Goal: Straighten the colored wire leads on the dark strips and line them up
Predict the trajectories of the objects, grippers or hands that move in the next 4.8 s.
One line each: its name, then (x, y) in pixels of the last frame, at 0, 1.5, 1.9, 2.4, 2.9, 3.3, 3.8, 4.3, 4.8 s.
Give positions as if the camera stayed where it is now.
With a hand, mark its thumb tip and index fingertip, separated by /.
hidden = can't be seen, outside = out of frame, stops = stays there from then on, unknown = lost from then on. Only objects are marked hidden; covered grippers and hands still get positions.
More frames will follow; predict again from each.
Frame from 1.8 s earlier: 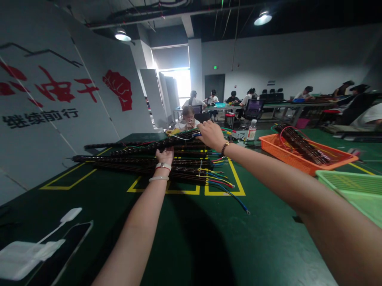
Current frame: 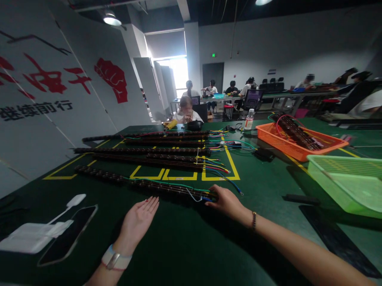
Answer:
left hand: (147, 203)/(151, 196) (203, 222)/(208, 225) (219, 226)/(224, 231) (223, 217)/(229, 217) (221, 213)/(227, 213) (213, 195)/(217, 196) (213, 198)/(215, 196) (212, 197)/(220, 200) (212, 195)/(218, 196)
right hand: (207, 205)/(208, 193) (238, 161)/(236, 167) (236, 162)/(236, 168) (218, 198)/(220, 200) (217, 206)/(224, 208) (213, 201)/(215, 202) (215, 211)/(210, 201) (223, 217)/(224, 214) (227, 199)/(230, 201)

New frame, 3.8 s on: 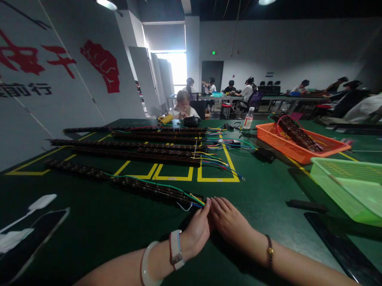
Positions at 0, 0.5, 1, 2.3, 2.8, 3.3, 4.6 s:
dark strip bundle with colored wire leads: (135, 184) (139, 184) (140, 184) (140, 183) (141, 183) stops
left hand: (212, 203)/(214, 201) (211, 201)/(220, 205) (211, 200)/(218, 201) (211, 199)/(218, 200) (213, 203)/(218, 203) (214, 202)/(220, 201) (214, 202)/(222, 212)
right hand: (213, 218)/(207, 206) (223, 225)/(224, 222) (228, 205)/(231, 207) (219, 211)/(222, 211) (222, 201)/(225, 204) (221, 191)/(224, 199) (235, 208)/(243, 216)

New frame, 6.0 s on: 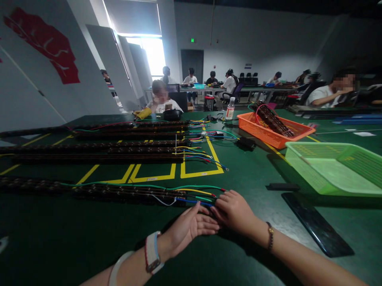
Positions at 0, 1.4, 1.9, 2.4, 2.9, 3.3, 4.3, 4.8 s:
left hand: (201, 202)/(211, 214) (203, 207)/(213, 220) (197, 199)/(210, 205) (195, 191)/(200, 193) (195, 188)/(196, 189) (196, 187)/(199, 188) stops
right hand: (213, 208)/(219, 213) (197, 205)/(201, 197) (197, 199)/(203, 201) (198, 193)/(200, 194) (198, 195)/(196, 192) (202, 191)/(207, 190) (206, 196)/(203, 193) (209, 197)/(203, 191)

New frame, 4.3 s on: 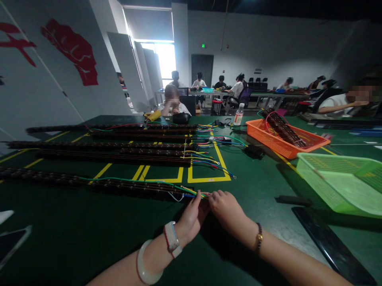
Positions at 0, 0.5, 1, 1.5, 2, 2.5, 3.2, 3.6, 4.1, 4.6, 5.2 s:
left hand: (203, 191)/(207, 194) (202, 191)/(208, 193) (202, 190)/(207, 190) (201, 191)/(207, 194) (200, 191)/(207, 194) (201, 190)/(209, 193) (200, 189)/(210, 192) (204, 192)/(209, 193) (204, 192)/(210, 194) (204, 192)/(210, 194) (203, 191)/(212, 200)
right hand: (214, 203)/(210, 200) (216, 204)/(210, 198) (218, 187)/(218, 187) (213, 181)/(215, 184) (211, 173)/(211, 175) (217, 181)/(216, 180) (221, 205)/(222, 208) (221, 188)/(224, 197) (221, 186)/(224, 195) (224, 202)/(231, 209) (229, 195)/(235, 203)

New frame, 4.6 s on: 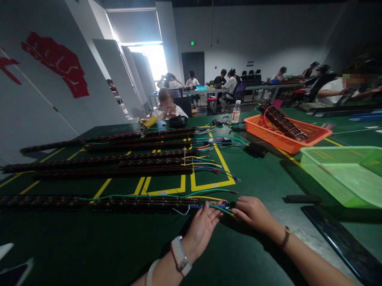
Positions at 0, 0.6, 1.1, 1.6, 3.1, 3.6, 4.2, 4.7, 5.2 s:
left hand: (210, 203)/(216, 203) (209, 201)/(219, 210) (210, 203)/(217, 212) (206, 200)/(216, 212) (229, 221)/(229, 248) (230, 221)/(230, 248) (213, 203)/(229, 213) (209, 202)/(218, 204) (209, 204)/(212, 204)
right hand: (232, 210)/(239, 216) (235, 203)/(243, 210) (230, 211)/(240, 218) (223, 222)/(231, 226) (222, 198)/(222, 194) (212, 209)/(212, 204) (212, 205)/(218, 205) (210, 207)/(214, 208) (212, 215)/(206, 206)

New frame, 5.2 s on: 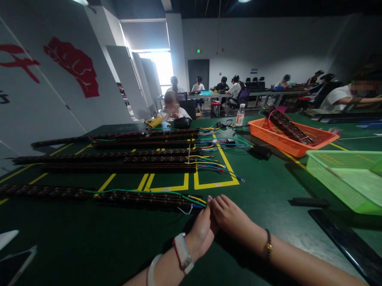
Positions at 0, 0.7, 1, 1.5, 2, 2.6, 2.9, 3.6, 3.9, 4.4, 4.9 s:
left hand: (213, 201)/(216, 201) (213, 200)/(223, 204) stops
right hand: (215, 214)/(209, 204) (232, 218)/(231, 217) (237, 214)/(232, 210) (247, 216)/(233, 213) (234, 218)/(225, 214) (239, 227)/(239, 233) (242, 231)/(237, 229) (242, 185)/(240, 186) (235, 184)/(233, 185) (233, 181)/(231, 182) (241, 196)/(238, 197)

